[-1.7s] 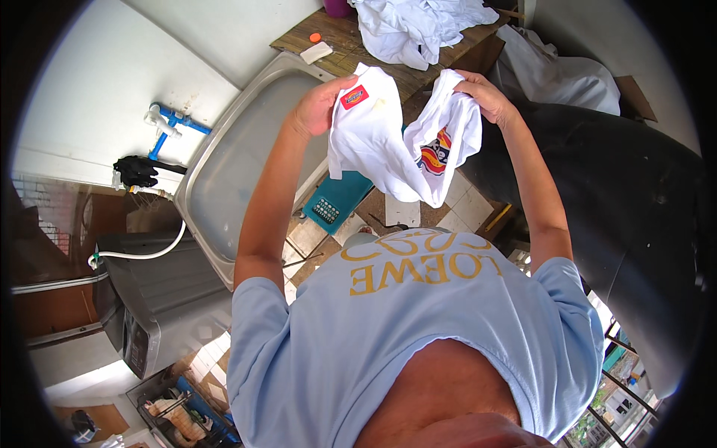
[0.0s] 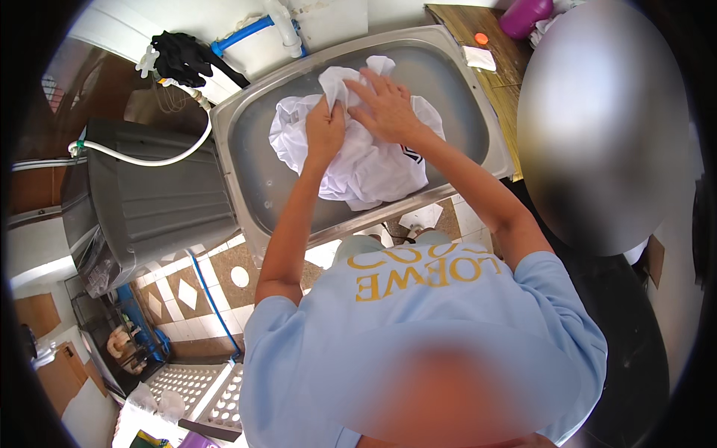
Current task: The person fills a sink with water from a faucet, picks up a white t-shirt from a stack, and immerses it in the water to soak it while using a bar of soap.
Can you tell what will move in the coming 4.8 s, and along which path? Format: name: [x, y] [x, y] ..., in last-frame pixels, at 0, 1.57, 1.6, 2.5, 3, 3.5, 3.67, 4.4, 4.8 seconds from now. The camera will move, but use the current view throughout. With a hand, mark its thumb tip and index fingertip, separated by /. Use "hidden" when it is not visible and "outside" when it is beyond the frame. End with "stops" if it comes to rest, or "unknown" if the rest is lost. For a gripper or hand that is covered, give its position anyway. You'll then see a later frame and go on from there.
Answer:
white t-shirt with logo: [358, 151] [351, 110] [350, 110] [338, 121] [349, 141] [330, 139] [329, 135] [332, 135] [352, 126]
white bar of soap: [479, 58] [469, 60] [468, 60] [376, 80] [293, 131] [293, 116] [329, 80] [490, 59] [483, 63]
left hand: [339, 104]/[341, 94] [267, 113]/[288, 99] [261, 116]/[285, 99] [312, 123]/[301, 112] [287, 120]/[295, 101] [289, 125]/[302, 104] [291, 116]/[313, 99] [199, 143]/[201, 135] [260, 157]/[260, 154]
right hand: [356, 109]/[353, 83] [474, 69]/[461, 49] [475, 69]/[461, 49] [373, 71]/[360, 68] [290, 141]/[279, 123] [290, 126]/[286, 109] [316, 67]/[317, 69] [486, 42]/[483, 44] [494, 62]/[496, 50]

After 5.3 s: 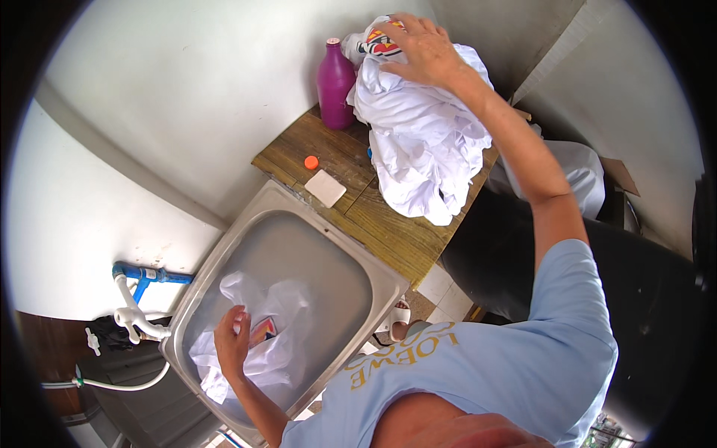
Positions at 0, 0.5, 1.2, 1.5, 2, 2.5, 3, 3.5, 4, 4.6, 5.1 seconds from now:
white t-shirt with logo: [398, 50] [409, 21] [612, 109] [592, 192] [583, 330] [528, 285] [527, 303] [537, 255] [471, 227] [494, 233] [470, 253]
left hand: [246, 318]/[241, 310] [296, 252]/[295, 241] [549, 121]/[489, 7] [577, 111]/[569, 100] unknown
right hand: [390, 52]/[383, 27] outside unknown

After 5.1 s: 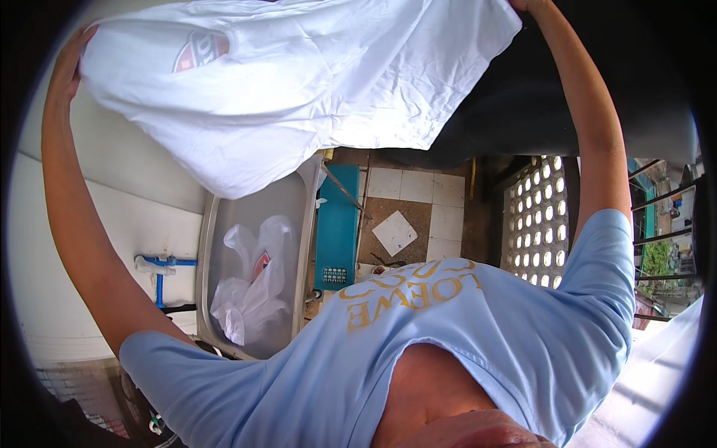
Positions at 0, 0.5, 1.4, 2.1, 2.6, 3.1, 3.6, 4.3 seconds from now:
white t-shirt with logo: [297, 84] [381, 66] [388, 63] [393, 61] [392, 97] [381, 116] [377, 104] [389, 78]
left hand: [94, 24]/[101, 21] outside [301, 9]/[303, 21] [256, 39]/[255, 50] [259, 20]/[259, 28] [264, 17]/[260, 30] [280, 4]/[276, 13] outside

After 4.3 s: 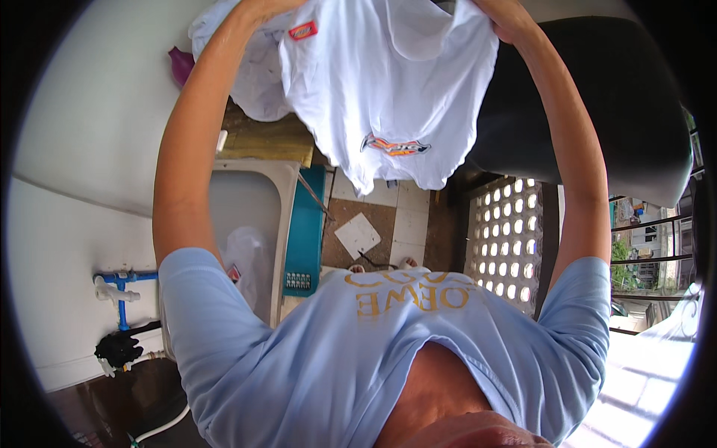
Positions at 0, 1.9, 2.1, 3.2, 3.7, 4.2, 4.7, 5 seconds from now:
white t-shirt with logo: [387, 90] [532, 158] [525, 168] [436, 186] [433, 174] [405, 159] [359, 127] [231, 178]
left hand: outside [412, 169]/[410, 166] [413, 127]/[417, 127] [394, 191]/[398, 181] [374, 202]/[368, 192] [368, 170]/[369, 166] [312, 133]/[316, 124] [133, 85]/[142, 61]

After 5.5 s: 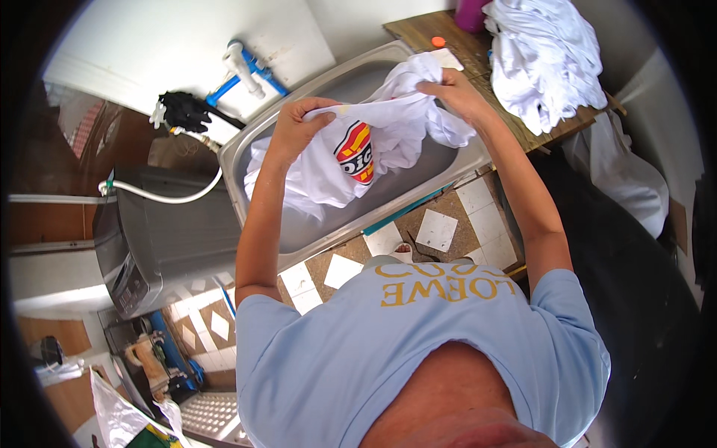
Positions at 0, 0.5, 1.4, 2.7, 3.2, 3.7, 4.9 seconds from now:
white t-shirt with logo: [375, 134] [360, 142] [364, 154] [352, 148] [354, 164] [357, 147] [340, 141]
white bar of soap: [447, 59] [447, 59] [447, 59] [385, 93] [330, 135] [344, 106] [431, 59]
left hand: [332, 119]/[339, 108] [331, 132]/[331, 125] [355, 137]/[351, 130] [343, 137]/[347, 126] [342, 137]/[347, 129] [339, 147]/[341, 130] [291, 129]/[283, 117]
right hand: [417, 87]/[414, 86] [400, 103]/[395, 92] [370, 134]/[375, 119] [378, 79]/[370, 82] [324, 138]/[321, 128] [328, 108]/[336, 111] outside

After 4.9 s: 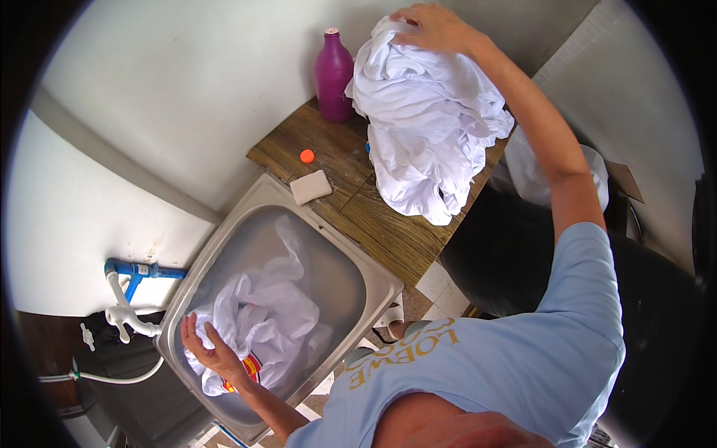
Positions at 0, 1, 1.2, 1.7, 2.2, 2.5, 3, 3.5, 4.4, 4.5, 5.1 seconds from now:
white t-shirt with logo: [252, 336] [311, 434] stops
white t-shirt with logo: [414, 62] [558, 100] [617, 180] [611, 309] [581, 326] [558, 349] [522, 379] [527, 383] [523, 331] [519, 339] outside
left hand: [205, 327]/[192, 317] [449, 150]/[452, 117] [430, 113]/[432, 94] [455, 90]/[449, 67] [567, 270]/[572, 236] [581, 201]/[582, 169] [613, 244]/[618, 220] [622, 226]/[619, 192] unknown

